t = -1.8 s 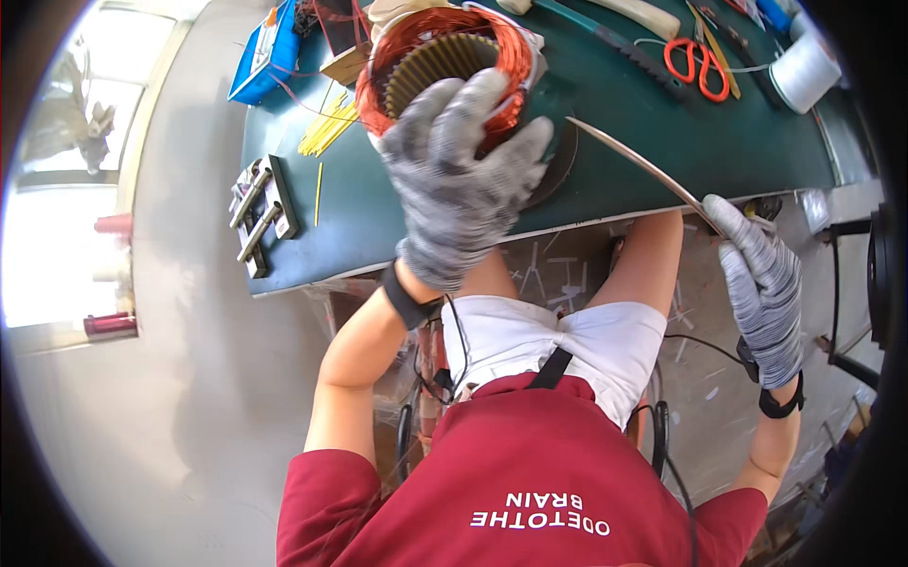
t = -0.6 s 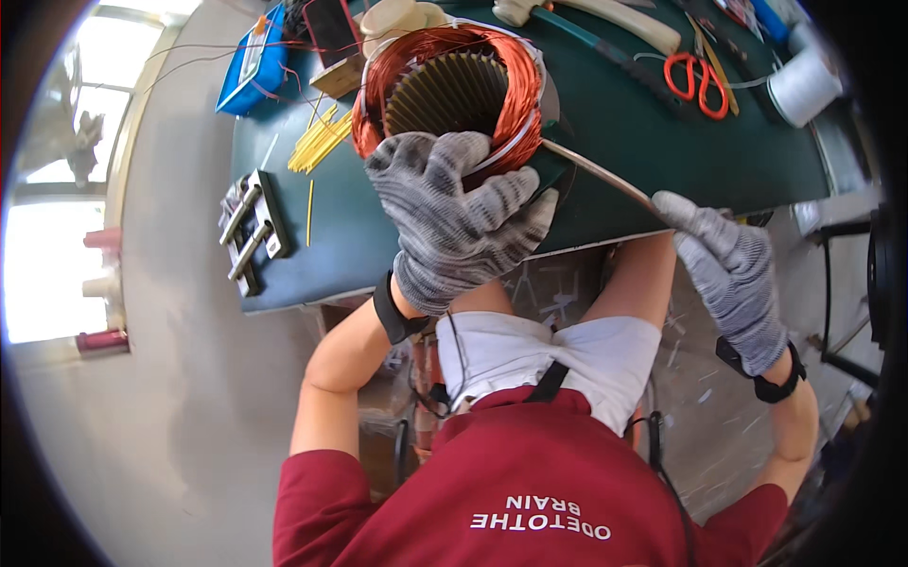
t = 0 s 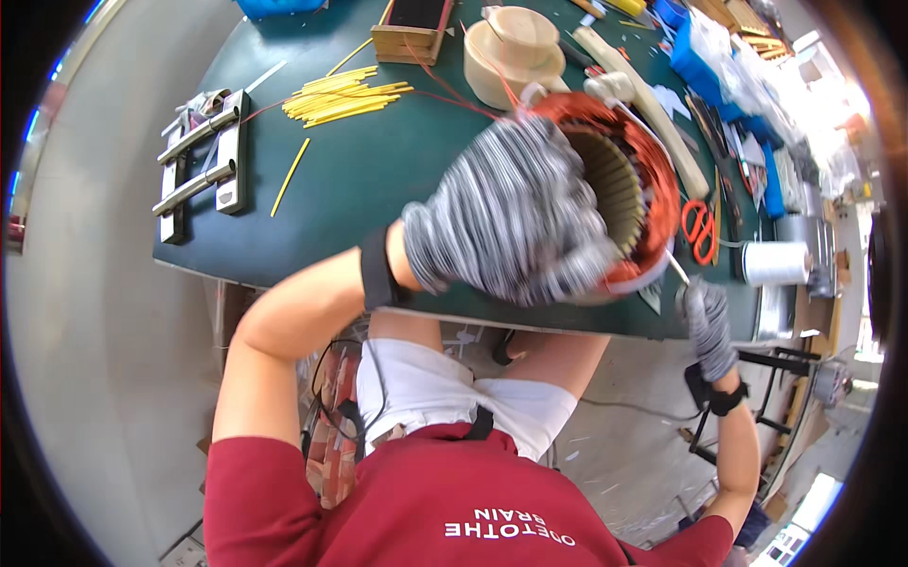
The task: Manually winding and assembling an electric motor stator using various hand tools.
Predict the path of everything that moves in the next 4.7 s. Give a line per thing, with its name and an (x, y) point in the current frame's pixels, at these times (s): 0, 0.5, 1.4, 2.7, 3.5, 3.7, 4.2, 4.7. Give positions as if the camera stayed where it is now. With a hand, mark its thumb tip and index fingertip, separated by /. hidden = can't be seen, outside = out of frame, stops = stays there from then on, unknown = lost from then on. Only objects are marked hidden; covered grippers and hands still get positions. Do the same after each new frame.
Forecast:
stator with copper windings: (589, 196) (586, 205) (592, 199) (569, 166) (596, 196) (595, 186) (572, 170) (571, 181)
long metal tool with ring end: (678, 269) (647, 243) (633, 224) (653, 280) (676, 286) (656, 247) (667, 284) (677, 323)
small green plastic sheet: (650, 293) (657, 274) (657, 274) hidden hidden (652, 275) (618, 258) (591, 245)
left hand: (567, 265)/(566, 238) (497, 297)/(491, 217) (548, 290)/(607, 265) (588, 286)/(583, 278) (579, 236)/(574, 225) (587, 239)/(590, 206) (613, 260)/(637, 256) (541, 274)/(558, 253)
right hand: (686, 286)/(680, 308) (662, 265)/(662, 278) (654, 258)/(660, 255) (688, 326)/(690, 300) (674, 279)/(663, 298) (668, 272)/(666, 284) (687, 343)/(683, 332) (690, 387)/(701, 363)

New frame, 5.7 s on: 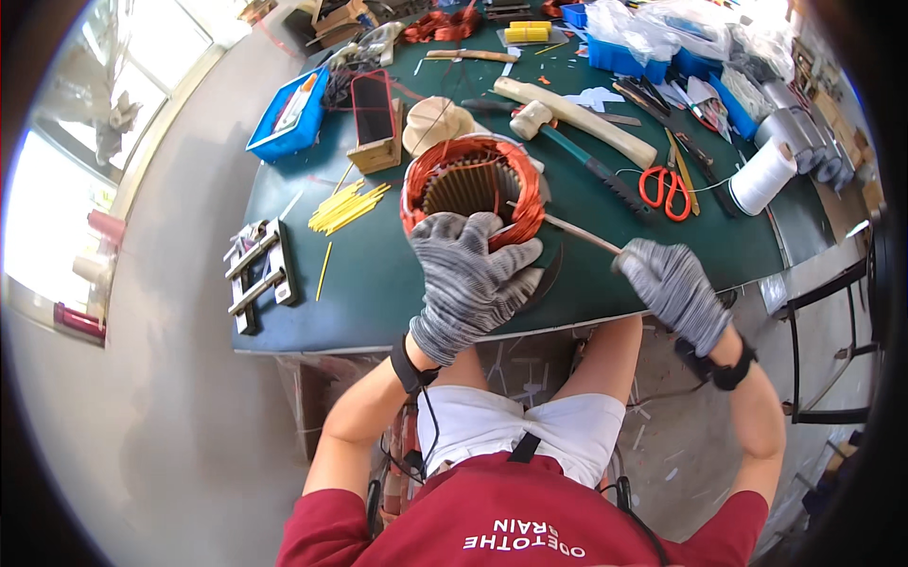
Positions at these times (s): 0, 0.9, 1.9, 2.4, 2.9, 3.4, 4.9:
stator with copper windings: (474, 198) (480, 209) (470, 208) (480, 207) (486, 207) (476, 207) (482, 219)
long metal tool with ring end: (585, 235) (617, 222) (584, 260) (614, 238) (609, 241) (608, 279) (641, 213)
small green plastic sheet: hidden hidden hidden (538, 262) (555, 253) hidden (638, 324)
left hand: (517, 278)/(526, 251) (562, 239)/(561, 218) (508, 287)/(520, 266) (500, 272)/(499, 225) (500, 271)/(496, 246) (527, 271)/(544, 253) (584, 365)/(597, 340)
right hand: (622, 269)/(622, 260) (660, 246)/(659, 248) (644, 302)/(629, 270) (643, 252)/(650, 271) (625, 256)/(629, 257) (668, 334)/(658, 304) (632, 284)/(621, 261)

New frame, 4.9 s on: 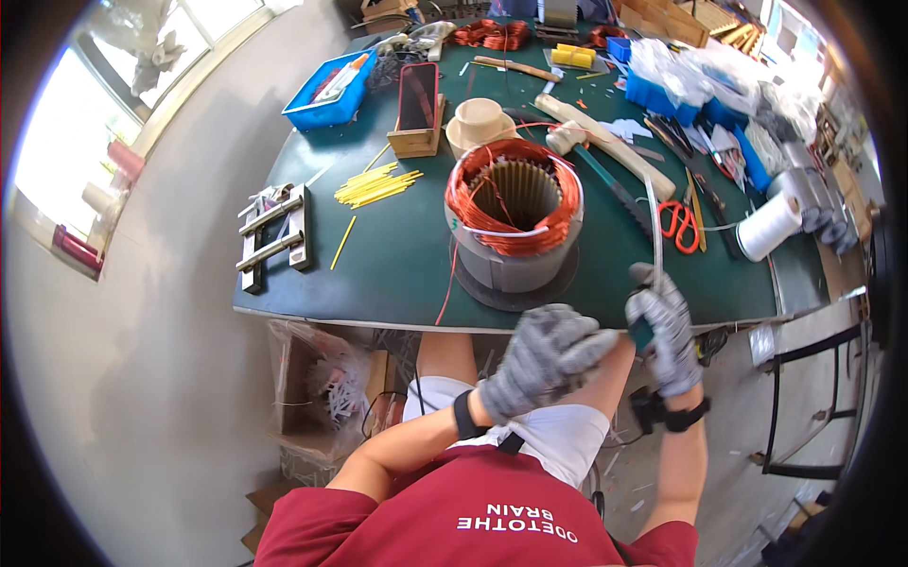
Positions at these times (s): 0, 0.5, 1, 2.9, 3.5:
stator with copper windings: (514, 213) (514, 213) (514, 213) (491, 215) (510, 207)
long metal tool with ring end: (655, 234) (693, 169) stops
small green plastic sheet: (641, 335) hidden hidden hidden (682, 206)
bunch of white insulation papers: (627, 130) (627, 130) (627, 130) (583, 141) (633, 207)
left hand: (589, 363)/(607, 338) (520, 128)/(536, 102) (391, 242)/(382, 199) (515, 264)/(505, 244) (532, 256)/(534, 235)
right hand: (642, 294)/(634, 272) (544, 181)/(546, 130) (676, 191)/(667, 182) (589, 142)/(597, 133) (628, 213)/(627, 201)

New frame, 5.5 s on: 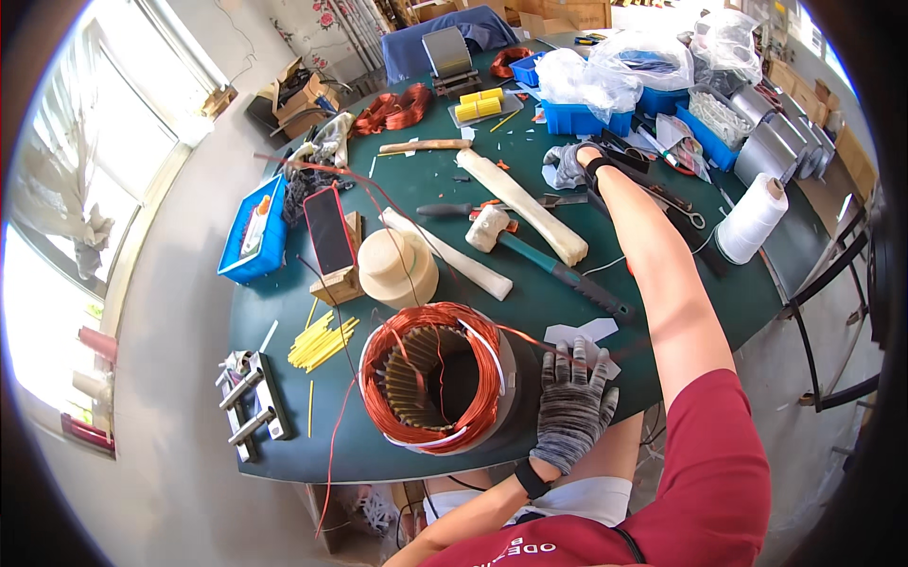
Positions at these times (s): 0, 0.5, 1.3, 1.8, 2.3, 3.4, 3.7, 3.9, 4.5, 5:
small white paper scrap: (553, 174) (583, 156) (621, 337) hidden hidden hidden hidden hidden hidden hidden
left hand: (611, 389)/(600, 348) (613, 382)/(614, 344) (608, 382)/(605, 361) (612, 390)/(605, 357) (615, 404)/(611, 367) (608, 407)/(604, 369) (611, 401)/(607, 364) (609, 399)/(604, 363) (613, 391)/(609, 359) (609, 395)/(599, 362)
right hand: (559, 187)/(549, 169) (571, 160)/(568, 155) (636, 339)/(623, 324) (668, 287)/(657, 270) (639, 169)/(631, 162) (590, 162)/(603, 145) (597, 164)/(601, 156) (601, 183)/(602, 161) (614, 148)/(614, 137) (616, 325)/(604, 278)

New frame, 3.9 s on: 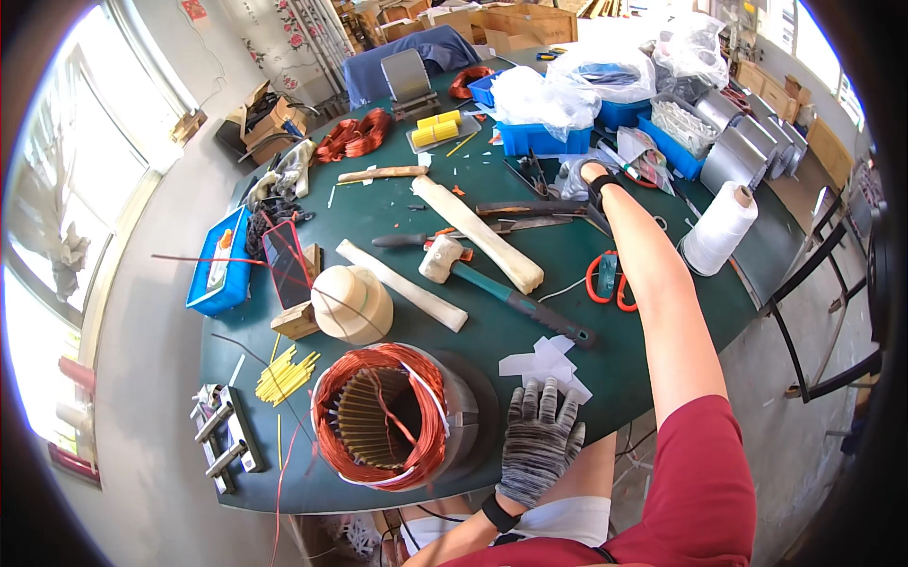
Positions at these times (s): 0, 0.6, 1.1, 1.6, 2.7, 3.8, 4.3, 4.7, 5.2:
white insulation paper piece: hidden hidden hidden (560, 397) (481, 503) (447, 502) (366, 479) (378, 403) (403, 382)
white insulation paper piece: hidden hidden hidden (592, 372) (566, 440) hidden (519, 435) (492, 387) (468, 343)
left hand: (577, 427)/(570, 392) (580, 419)/(574, 388) (577, 423)/(564, 391) (574, 432)/(570, 400) (459, 501)/(467, 491) (430, 498)/(443, 501) (359, 478)/(353, 470) (366, 419)/(354, 402) (414, 395)/(406, 362)
right hand: (563, 204)/(564, 181) (573, 169)/(573, 157) (580, 352)/(565, 307) (612, 407)/(608, 382) (588, 440)/(579, 445) unknown

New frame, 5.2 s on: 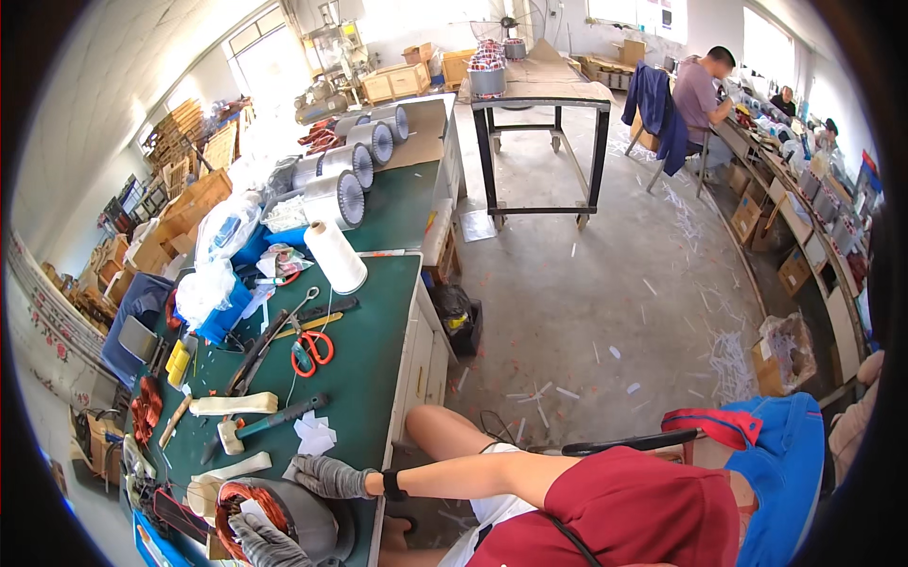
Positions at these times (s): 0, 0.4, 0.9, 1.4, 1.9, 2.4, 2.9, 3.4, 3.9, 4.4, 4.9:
white insulation paper piece: (253, 510) (239, 504) (242, 519) (245, 536) (250, 553) (202, 555) (241, 509) (211, 522) (195, 517) (227, 526) (188, 509)
white insulation paper piece: (292, 469) (291, 466) (268, 464) (236, 460) (192, 452) (254, 421) (207, 471) (269, 450) (253, 457) (295, 488) hidden
left hand: (266, 513)/(241, 499) (246, 517)/(228, 493) outside unknown
right hand: (298, 476)/(295, 469) (297, 474)/(291, 460) (299, 430)/(291, 427) (184, 287)/(180, 299) (213, 460)/(219, 469) (261, 426)/(256, 426) (220, 475)/(224, 477) (267, 437)/(260, 443) (245, 443)/(233, 450) (287, 478)/(288, 472) (238, 466)/(242, 464)

